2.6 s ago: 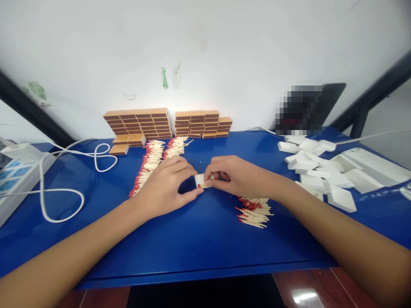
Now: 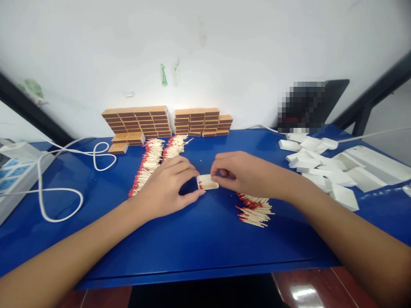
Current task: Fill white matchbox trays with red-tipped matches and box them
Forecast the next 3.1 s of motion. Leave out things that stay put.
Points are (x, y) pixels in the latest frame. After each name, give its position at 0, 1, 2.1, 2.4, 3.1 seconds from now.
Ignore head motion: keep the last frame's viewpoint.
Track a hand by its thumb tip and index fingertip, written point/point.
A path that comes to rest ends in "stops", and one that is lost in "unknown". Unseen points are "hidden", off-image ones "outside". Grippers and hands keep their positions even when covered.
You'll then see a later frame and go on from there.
red-tipped match: hidden (238, 178) (226, 176) (208, 181) hidden
right hand: (216, 176)/(221, 181) (235, 179)/(245, 181) (225, 179)/(233, 182) (207, 181)/(215, 183) (252, 191)/(246, 187)

